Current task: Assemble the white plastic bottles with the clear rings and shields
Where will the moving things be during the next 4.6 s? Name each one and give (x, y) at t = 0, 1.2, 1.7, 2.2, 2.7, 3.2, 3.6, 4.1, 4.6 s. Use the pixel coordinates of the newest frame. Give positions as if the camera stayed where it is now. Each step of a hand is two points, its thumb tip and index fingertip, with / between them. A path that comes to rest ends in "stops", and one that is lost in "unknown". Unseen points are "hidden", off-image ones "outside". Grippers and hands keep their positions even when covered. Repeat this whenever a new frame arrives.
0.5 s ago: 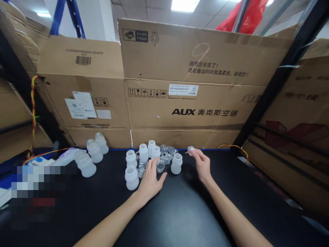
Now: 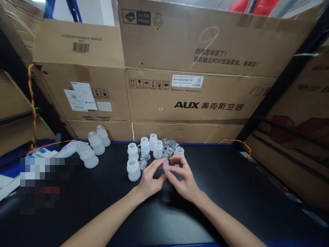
white plastic bottle: (179, 154) (179, 154) (179, 154) (173, 162) (167, 171) (167, 174) (160, 172) stops
clear plastic ring: (166, 165) (165, 162) (181, 148) (174, 152) (170, 162) (171, 163) (169, 165) stops
left hand: (166, 172)/(166, 160) (167, 172)/(167, 156) (169, 175)/(173, 159) (168, 170)/(168, 157) (170, 172)/(170, 159) (171, 171)/(172, 161) (169, 171)/(170, 166) (171, 173)/(171, 166) (170, 169)/(170, 170)
right hand: (168, 174)/(163, 171) (171, 169)/(167, 160) (183, 150)/(183, 143) (177, 154)/(175, 151) (174, 160)/(170, 157) (171, 167)/(174, 160) (174, 164)/(173, 152) (175, 166)/(173, 161) (175, 171)/(171, 165)

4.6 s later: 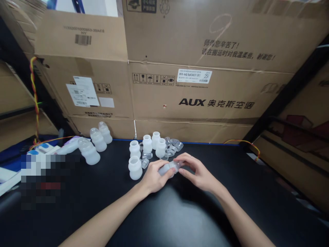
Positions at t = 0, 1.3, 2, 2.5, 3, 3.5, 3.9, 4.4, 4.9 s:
white plastic bottle: (165, 169) (162, 170) (158, 167) (158, 168) (158, 169) (159, 169) (163, 174) (164, 175) (159, 179)
clear plastic ring: (174, 167) (166, 157) (158, 154) (159, 154) (160, 154) (162, 155) (170, 162) (170, 163) (169, 168)
clear dome cap: hidden hidden hidden hidden (170, 166) (176, 159) (179, 152) (175, 158) (173, 165)
left hand: (173, 168)/(174, 169) (166, 158)/(168, 161) (155, 151)/(160, 158) (155, 151)/(160, 158) (156, 152)/(161, 159) (160, 153)/(162, 161) (170, 161)/(171, 165) (171, 163)/(173, 166) (168, 166)/(169, 173)
right hand: (179, 170)/(174, 164) (169, 168)/(169, 165) (163, 170)/(158, 164) (162, 171)/(160, 171) (170, 166)/(167, 159) (172, 165)/(176, 157) (183, 152)/(178, 153) (174, 164)/(171, 157) (175, 171)/(164, 162)

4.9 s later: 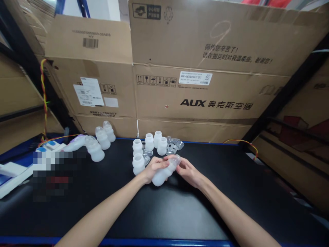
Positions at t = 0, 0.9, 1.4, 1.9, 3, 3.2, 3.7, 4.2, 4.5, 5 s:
white plastic bottle: (162, 175) (167, 176) (171, 172) (136, 159) (119, 143) stops
white plastic bottle: (138, 165) (138, 165) (138, 165) (138, 165) (138, 165) (143, 165) (162, 162) (172, 169) (185, 158) (194, 151)
clear dome cap: (175, 161) (181, 163) (182, 165) (130, 158) (117, 134) stops
left hand: (170, 162)/(170, 170) (180, 176)/(175, 177) (177, 176)/(177, 169) (143, 157)/(135, 146) (128, 144)/(117, 133) (148, 158)/(147, 147) (163, 174)/(164, 151) (165, 181)/(173, 160) (162, 175)/(169, 158) (151, 159)/(154, 159)
right hand: (177, 167)/(167, 159) (174, 168)/(175, 165) (173, 161)/(179, 168) (174, 158)/(172, 158) (178, 157)/(178, 149) (179, 156)/(181, 149) (177, 157)/(177, 150) (171, 168)/(173, 151) (180, 155)/(185, 145) (191, 148)/(194, 142)

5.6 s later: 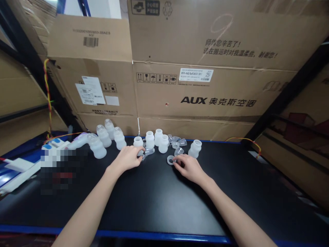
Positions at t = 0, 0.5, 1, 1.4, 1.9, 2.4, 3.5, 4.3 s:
clear plastic ring: (171, 160) (170, 159) (166, 163) (165, 166) (164, 166) (164, 166) (165, 171) (164, 177)
clear silicone nipple: (142, 156) (149, 156) (161, 165) (163, 165) (163, 166) (163, 166) hidden hidden
left hand: (141, 157)/(144, 153) (148, 155)/(149, 155) (161, 163)/(162, 162) (162, 164)/(163, 163) (163, 164)/(165, 163) (163, 164)/(165, 161) (167, 172)/(165, 167) (170, 177)/(164, 171)
right hand: (175, 163)/(173, 162) (175, 163)/(173, 164) (170, 170)/(167, 156) (168, 173)/(166, 156) (168, 174)/(166, 157) (167, 173)/(166, 156) (165, 180)/(161, 164) (160, 188)/(157, 168)

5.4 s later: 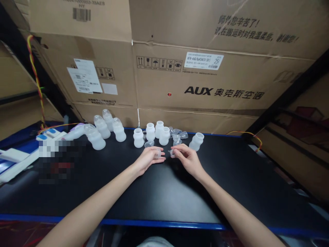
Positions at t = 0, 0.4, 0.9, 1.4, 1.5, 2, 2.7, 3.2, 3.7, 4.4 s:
white plastic bottle: (196, 142) (196, 142) (196, 142) (196, 142) (196, 142) (196, 142) (187, 147) (174, 155) (173, 156) (172, 159)
clear plastic ring: (157, 154) (165, 158) (171, 156) (172, 165) (173, 167) (175, 161) (164, 148) (166, 152) (165, 153) (164, 156)
left hand: (161, 155)/(163, 150) (164, 155)/(168, 151) (170, 158)/(171, 152) (172, 169)/(172, 165) (171, 172)/(172, 167) (173, 162)/(172, 156) (164, 149)/(163, 147) (167, 153)/(165, 150) (167, 150)/(166, 151) (168, 154)/(167, 158)
right hand: (175, 151)/(171, 150) (168, 156)/(168, 155) (169, 157)/(176, 152) (166, 165)/(174, 161) (166, 167)/(174, 163) (170, 158)/(170, 154) (179, 149)/(182, 140) (171, 158)/(172, 144) (171, 158)/(171, 145) (172, 160)/(168, 147)

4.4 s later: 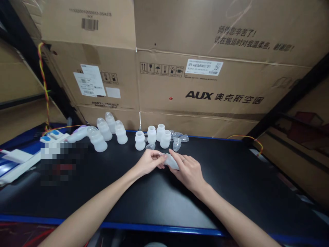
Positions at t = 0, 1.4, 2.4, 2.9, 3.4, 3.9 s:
white plastic bottle: (173, 162) (179, 156) (192, 188) (184, 163) (182, 164) (176, 170)
clear plastic ring: (166, 159) (173, 151) (180, 180) (180, 150) (179, 150) (171, 158)
clear silicone nipple: hidden hidden (177, 179) (179, 146) (177, 145) (168, 153)
clear dome cap: (150, 146) (150, 146) (150, 146) (153, 148) (156, 149) (164, 141)
left hand: (169, 157)/(168, 161) (167, 156)/(163, 143) (175, 186)/(188, 177) (161, 153)/(159, 143) (158, 152)/(159, 145) (161, 146)/(157, 143)
right hand: (173, 163)/(169, 150) (172, 160)/(179, 143) (192, 192)/(174, 188) (179, 154)/(173, 152) (176, 153)/(171, 152) (166, 164)/(166, 162)

